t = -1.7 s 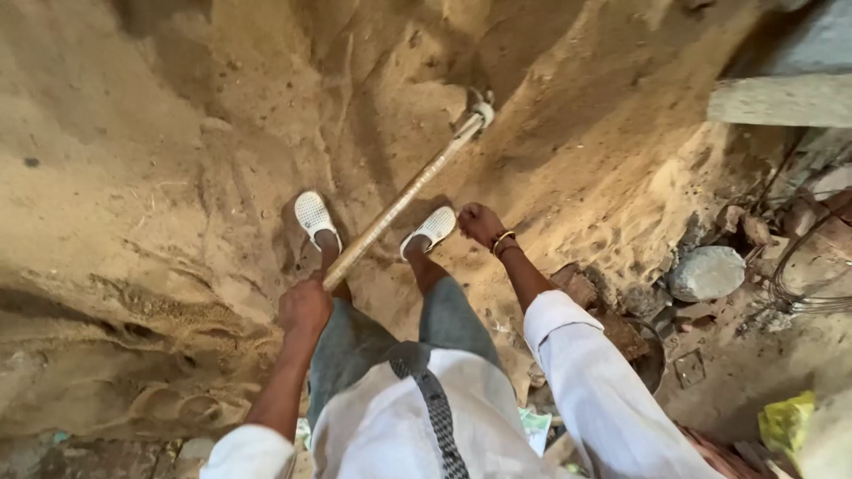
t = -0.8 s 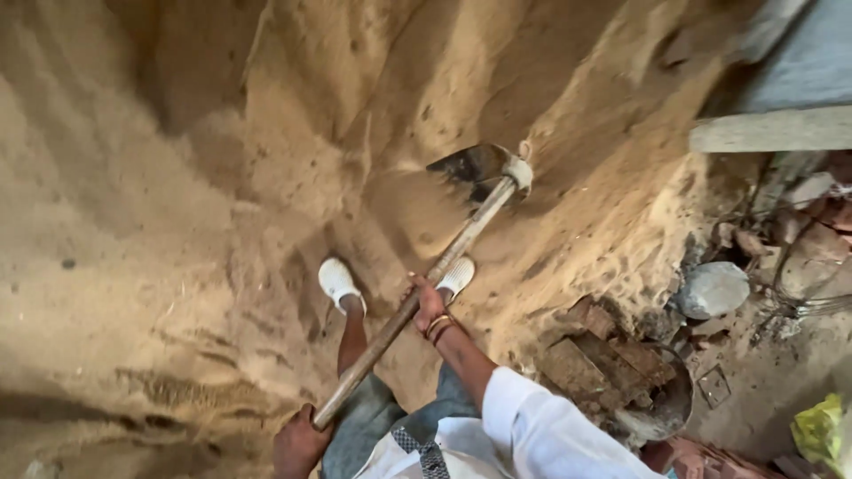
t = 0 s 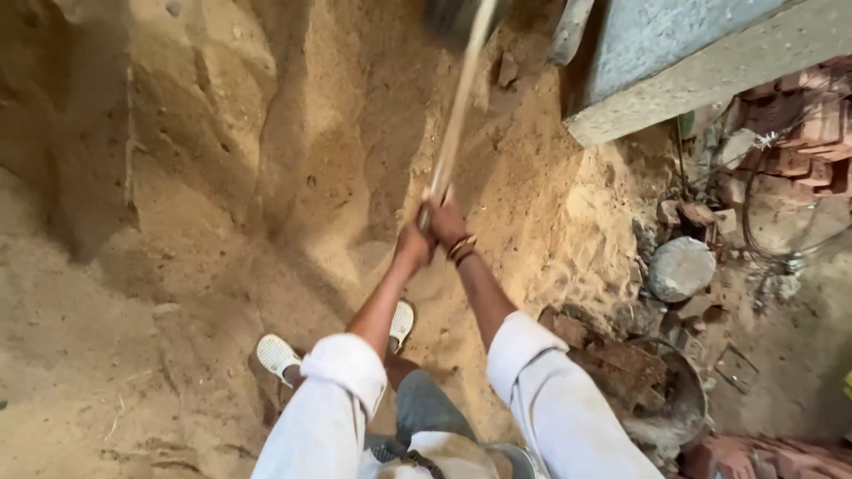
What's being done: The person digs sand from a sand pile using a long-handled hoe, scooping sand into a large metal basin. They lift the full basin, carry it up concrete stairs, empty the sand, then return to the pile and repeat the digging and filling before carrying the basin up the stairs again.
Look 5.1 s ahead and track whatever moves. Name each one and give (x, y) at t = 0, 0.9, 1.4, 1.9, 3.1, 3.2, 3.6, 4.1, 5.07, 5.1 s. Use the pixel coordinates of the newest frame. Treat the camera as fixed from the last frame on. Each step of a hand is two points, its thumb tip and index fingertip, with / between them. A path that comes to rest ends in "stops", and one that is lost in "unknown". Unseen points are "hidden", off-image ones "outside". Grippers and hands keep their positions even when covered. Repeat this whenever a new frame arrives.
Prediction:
long-handled hoe: (463, 93) (379, 261) (347, 294) (344, 322) (298, 236) (300, 255) (292, 288) (300, 292) (300, 305) (300, 308)
left hand: (436, 232)/(428, 208) (358, 381)/(354, 389) (294, 432)/(285, 411) outside (321, 362)/(320, 368) (321, 374)/(318, 379) (303, 417)/(303, 420) (282, 430)/(280, 430) (270, 470)/(258, 473) (270, 472)/(259, 477)
right hand: (426, 193)/(432, 189) (346, 340)/(349, 357) (328, 332)/(336, 344) (327, 354)/(326, 361) (298, 332)/(303, 336) (298, 344)/(302, 347) (290, 375)/(292, 385) (299, 374)/(303, 362) (301, 308)/(301, 312) (300, 310)/(300, 315)

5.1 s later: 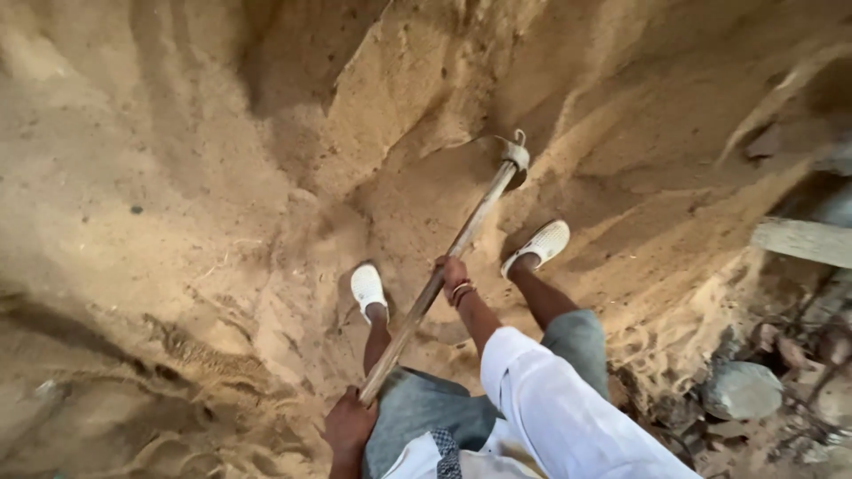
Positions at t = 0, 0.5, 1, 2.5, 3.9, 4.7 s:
long-handled hoe: (450, 258) (636, 132) (631, 70) (454, 261) (426, 383) (370, 448)
left hand: (373, 397)/(358, 395) (466, 311)/(455, 297) (570, 222)/(557, 208) (420, 348)/(418, 356) (412, 437)/(402, 447) outside
right hand: (439, 256)/(437, 261) (596, 154)/(582, 167) (539, 198)/(542, 195) (450, 367)/(456, 354) outside outside

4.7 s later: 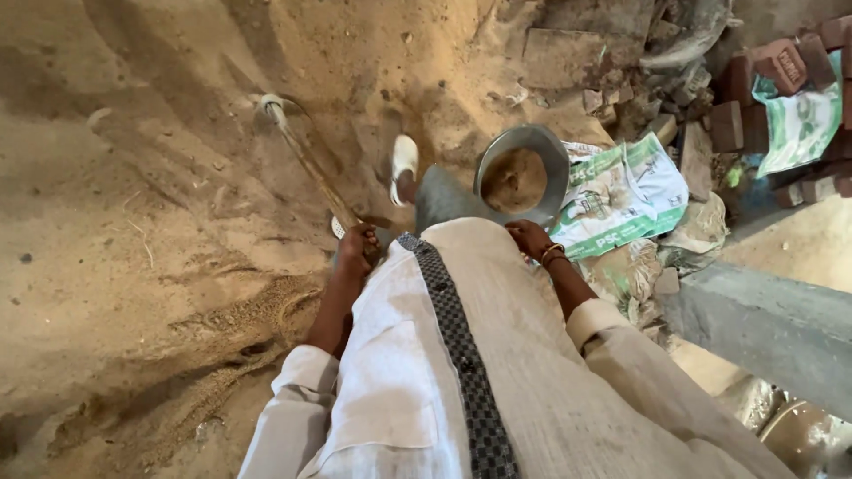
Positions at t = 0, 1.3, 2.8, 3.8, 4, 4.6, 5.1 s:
long-handled hoe: (313, 170) (405, 215) (565, 261) (353, 240) (361, 238) hidden hidden
left hand: (371, 223)/(366, 230) (428, 262)/(433, 263) (537, 229)/(537, 244) (349, 286)/(347, 290) (358, 291)/(349, 298) (492, 244)/(473, 260) (657, 195)/(631, 224)
right hand: (506, 229)/(506, 229) (576, 224)/(572, 225) (687, 355)/(678, 332) (554, 306)/(552, 293) (552, 328)/(552, 319) (641, 277)/(655, 255) (621, 241)/(664, 224)

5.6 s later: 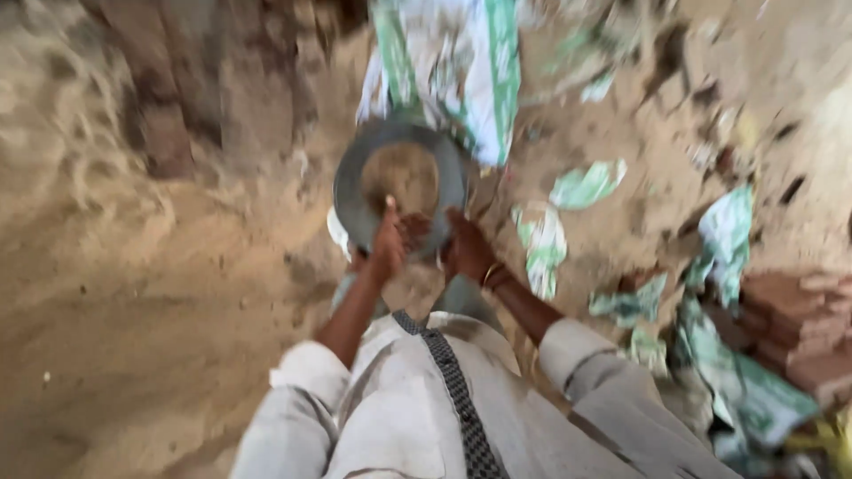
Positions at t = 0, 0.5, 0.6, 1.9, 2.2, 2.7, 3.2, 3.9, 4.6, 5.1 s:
large gray metal basin: (399, 189) (399, 189) (399, 189) (468, 225) (539, 243) (542, 302) (566, 303) (705, 255) (794, 201) outside
left hand: (385, 199)/(416, 211) (338, 217)/(329, 226) (344, 214)/(333, 219) (364, 165)/(342, 198) (451, 181)/(418, 155) (542, 204)/(520, 164) (604, 191)/(576, 174) (761, 137)/(692, 131) outside/(838, 72) outside
right hand: (439, 245)/(444, 210) (471, 200)/(476, 189) (472, 190)/(475, 184) (601, 221)/(591, 218) (674, 241)/(673, 234) (661, 353)/(648, 356) (675, 354)/(666, 355) (829, 300)/(809, 303) outside outside

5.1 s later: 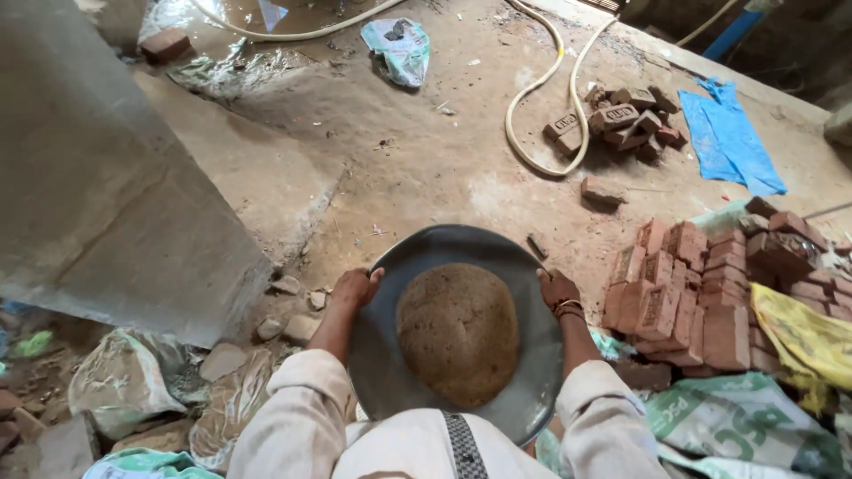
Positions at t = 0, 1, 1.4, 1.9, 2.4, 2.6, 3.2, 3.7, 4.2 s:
large gray metal basin: (455, 335) (412, 179) (362, 130) (285, 82) (214, 57) (192, 46) outside outside outside
left hand: (383, 268)/(370, 274) (327, 156)/(317, 176) (279, 112)/(274, 135) (204, 88)/(207, 117) (124, 65)/(127, 94) (101, 57)/(106, 86) outside outside outside
right hand: (539, 269)/(547, 277) (450, 101)/(462, 107) (393, 60)/(405, 66) (296, 10)/(310, 17) outside outside outside outside outside

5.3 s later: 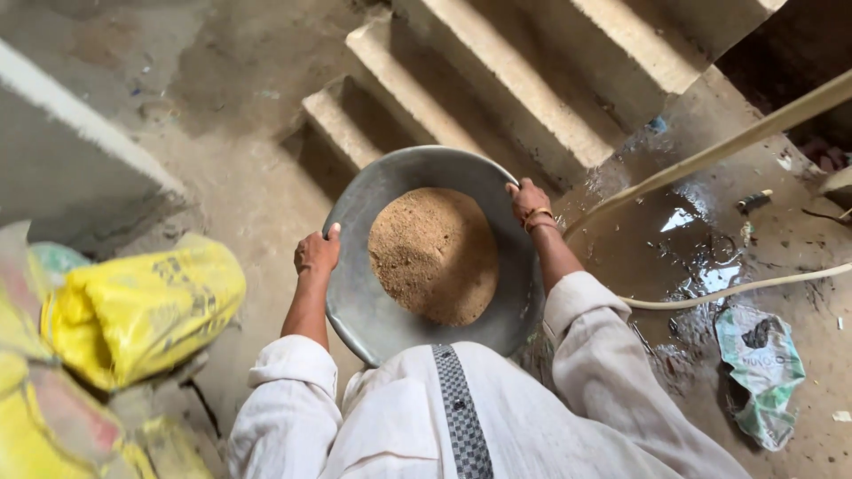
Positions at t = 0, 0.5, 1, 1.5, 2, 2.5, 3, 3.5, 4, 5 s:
large gray metal basin: (434, 255) (446, 181) (470, 134) (485, 65) (524, 2) outside outside outside outside outside
left hand: (336, 224)/(323, 241) (371, 119)/(352, 130) (418, 54)/(398, 67) outside/(401, 13) outside outside outside outside outside outside
right hand: (508, 183)/(519, 190) (531, 135)/(540, 147) (560, 116)/(568, 130) (580, 32)/(588, 50) outside outside outside outside outside outside

